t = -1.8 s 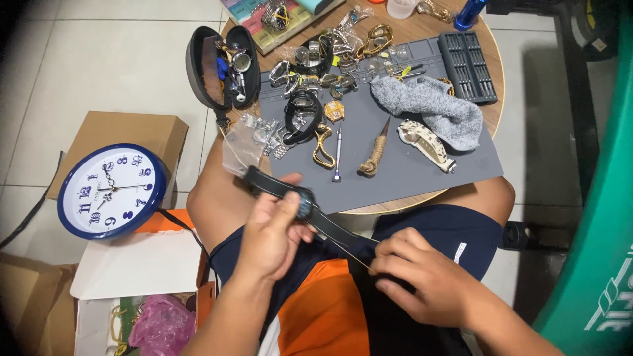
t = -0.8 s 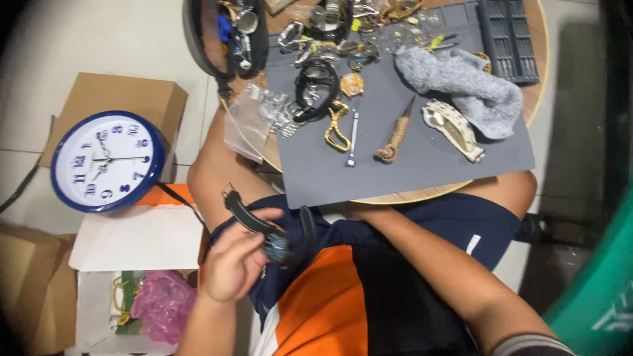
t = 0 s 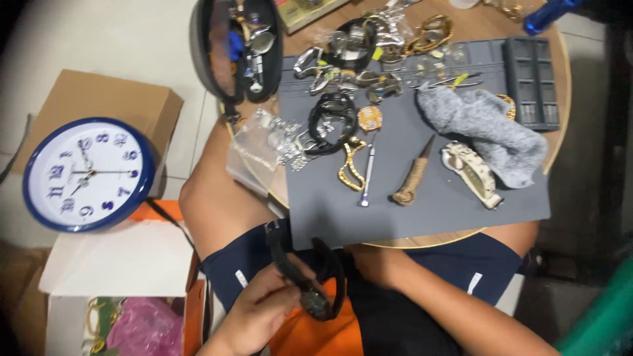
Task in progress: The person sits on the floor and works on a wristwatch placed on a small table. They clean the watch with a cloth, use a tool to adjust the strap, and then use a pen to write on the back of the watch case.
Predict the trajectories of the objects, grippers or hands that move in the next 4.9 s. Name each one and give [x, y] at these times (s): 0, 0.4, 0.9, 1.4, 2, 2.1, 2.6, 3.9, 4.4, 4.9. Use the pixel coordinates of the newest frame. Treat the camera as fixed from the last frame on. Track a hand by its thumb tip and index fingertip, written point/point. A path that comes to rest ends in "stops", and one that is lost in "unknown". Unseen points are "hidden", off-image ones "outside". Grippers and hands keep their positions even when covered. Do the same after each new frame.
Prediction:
wristwatch with black leather strap: [315, 301] [318, 281] [304, 286] [307, 266] [328, 290] [335, 297] [375, 312] [374, 302] [365, 289] [361, 293]
small silver screwdriver: [369, 173] [369, 173] [367, 168] [365, 164] [452, 196] [460, 219] [481, 276] [399, 310] [389, 300] [385, 302]
left hand: [300, 289]/[312, 276] [311, 267]/[318, 261] [303, 260]/[312, 252] [286, 249]/[300, 236] [325, 254]/[343, 258] [326, 248]/[359, 261] [350, 252]/[412, 268] [343, 257]/[396, 239] [336, 245]/[388, 228] [334, 242]/[387, 228]
right hand: [364, 272]/[360, 269] [474, 218]/[470, 203] [354, 188]/[367, 187] [365, 194]/[376, 181] [485, 239]/[457, 237] [492, 263]/[470, 257] [471, 333]/[451, 322] [429, 340]/[424, 329] [420, 327]/[410, 317] [415, 327]/[405, 317]

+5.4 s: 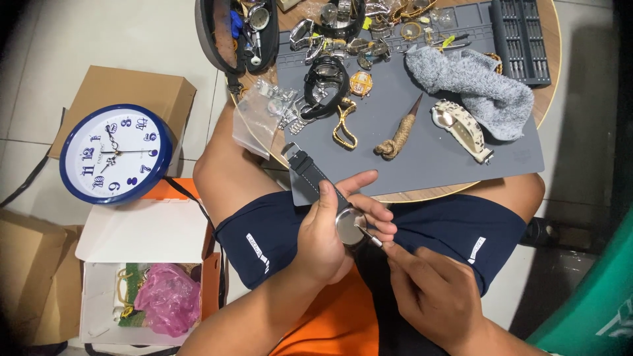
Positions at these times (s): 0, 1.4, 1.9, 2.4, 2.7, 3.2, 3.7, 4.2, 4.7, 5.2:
wristwatch with black leather strap: [351, 226] [351, 225] [349, 229] [352, 225] [355, 231] [353, 229] [352, 224] [363, 245] [348, 232] [350, 221]
small silver screwdriver: [375, 240] [376, 236] [373, 245] [377, 234] [374, 247] [373, 247] [411, 217] [435, 119] [429, 125] [429, 125]
gray knit cloth: [473, 87] [473, 87] [473, 87] [473, 87] [473, 87] [473, 87] [473, 87] [473, 87] [461, 71] outside
left hand: [324, 181]/[374, 176] [324, 181]/[373, 175] [324, 182]/[373, 177] [328, 182]/[377, 179] [334, 183]/[383, 183] [334, 182]/[383, 185] [330, 179]/[380, 181] [375, 252]/[379, 227] [375, 233]/[377, 246] [369, 225]/[377, 230]
right hand: [398, 257]/[389, 246] [400, 254]/[389, 243] [398, 258]/[388, 246] [403, 255]/[391, 241] [399, 259]/[387, 245] [398, 261]/[388, 249] [433, 244]/[427, 227] [446, 155]/[435, 131] [509, 96]/[511, 63] outside

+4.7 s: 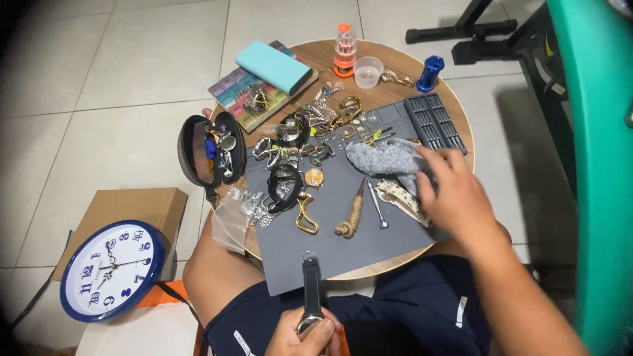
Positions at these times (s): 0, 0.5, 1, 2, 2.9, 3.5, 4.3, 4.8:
wristwatch with black leather strap: [312, 318] [314, 307] [297, 286] [300, 276] [293, 259] [297, 260] [259, 274] [291, 301]
gray knit cloth: [390, 158] [418, 74] [412, 95] [412, 95] [406, 82] [380, 83] [351, 280] [307, 297]
blue and silver marker pen: hidden [414, 166] [411, 167] [449, 195] [411, 46] [385, 63] [406, 325] outside
left hand: [335, 315]/[341, 328] [328, 309]/[342, 310] [316, 278]/[327, 293] [316, 266]/[330, 287] [316, 255]/[318, 268] [288, 247]/[321, 250] [243, 269]/[271, 239] [284, 312]/[324, 283]
right hand: [419, 179]/[414, 154] [451, 79]/[453, 62] [426, 176]/[403, 164] [447, 192]/[438, 188] [418, 59]/[420, 45] [404, 83]/[394, 59] [377, 287]/[376, 281] [296, 342]/[296, 326]

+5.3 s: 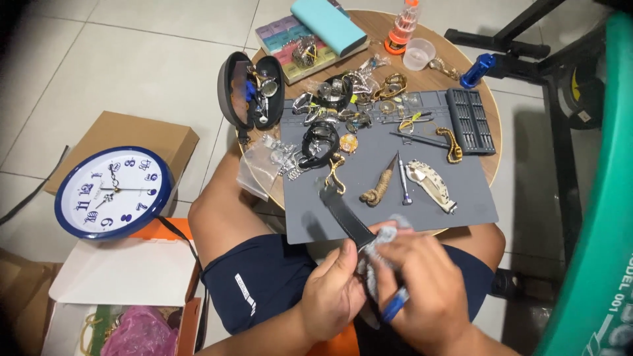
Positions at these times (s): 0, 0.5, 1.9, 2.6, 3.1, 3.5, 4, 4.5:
wristwatch with black leather strap: [363, 242] [374, 253] [388, 242] [386, 241] [390, 232] [387, 249] [393, 260] [385, 231]
gray knit cloth: [383, 242] [396, 249] [409, 259] [394, 247] [395, 251] [412, 264] [417, 254] [398, 245]
blue and silver marker pen: [396, 303] [405, 295] [382, 326] [400, 301] [394, 318] [430, 291] [444, 282] [394, 311]
left hand: [349, 240]/[395, 229] [361, 239]/[400, 230] [377, 231]/[420, 236] [376, 226]/[416, 224] [380, 228]/[421, 226] [372, 223]/[415, 223] [377, 231]/[413, 228] [377, 228]/[416, 226]
right hand: [372, 268]/[373, 260] [393, 270]/[387, 259] [386, 287]/[378, 273] [400, 277]/[387, 263] [400, 282]/[386, 261] [424, 270]/[418, 255] [421, 249]/[424, 244] [391, 271]/[383, 259]

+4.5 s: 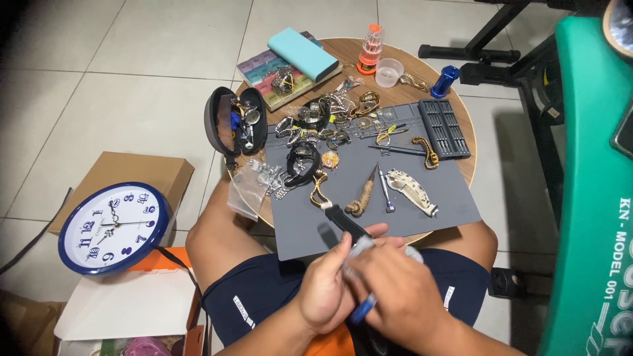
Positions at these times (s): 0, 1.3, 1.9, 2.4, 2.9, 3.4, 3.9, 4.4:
wristwatch with black leather strap: [356, 235] [363, 240] [326, 240] [320, 246] [309, 243] [321, 230] [331, 217] [337, 215]
gray knit cloth: [368, 247] [365, 249] [431, 149] stops
blue and silver marker pen: [363, 309] [373, 301] [461, 101] [430, 155] [376, 137] [392, 254] [396, 257] [399, 261]
blue pen cap: hidden hidden hidden hidden [374, 171] [374, 157] stops
left hand: [347, 234]/[385, 228] [351, 230]/[388, 226] [307, 215]/[353, 215] [306, 222]/[347, 225] [296, 221]/[335, 224] [309, 209]/[344, 210] [318, 198]/[352, 198] [324, 194]/[359, 197]
right hand: [357, 271]/[350, 261] [374, 272]/[365, 259] [438, 117]/[459, 93] [422, 157]/[414, 159] [369, 141]/[363, 130] [378, 252]/[384, 236] [361, 251]/[361, 252] [382, 246]/[385, 248]

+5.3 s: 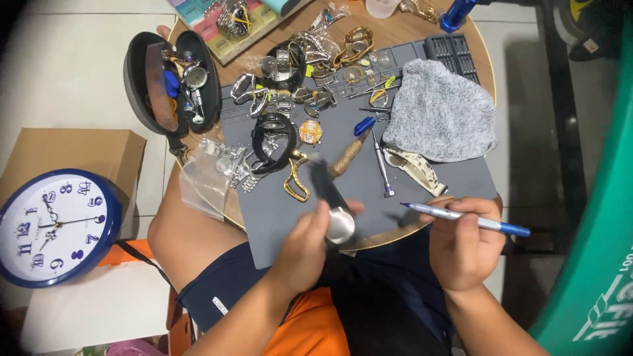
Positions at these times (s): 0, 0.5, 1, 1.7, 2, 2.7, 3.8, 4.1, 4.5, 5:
wristwatch with black leather strap: [339, 224] [366, 202] [366, 200] [354, 202] stops
blue and silver marker pen: [467, 219] [464, 214] [443, 208] [412, 215] [405, 211] [398, 219] stops
left hand: [321, 204]/[358, 210] [366, 194]/[368, 175] [364, 217]/[374, 178] [359, 220]/[353, 171] [358, 225]/[348, 169] [360, 229]/[349, 173] stops
right hand: [470, 215]/[453, 210] [471, 211]/[449, 205] [435, 201]/[421, 203] [386, 202]/[387, 206] [372, 204]/[380, 204] [370, 207]/[375, 206] [369, 204]/[372, 205] stops

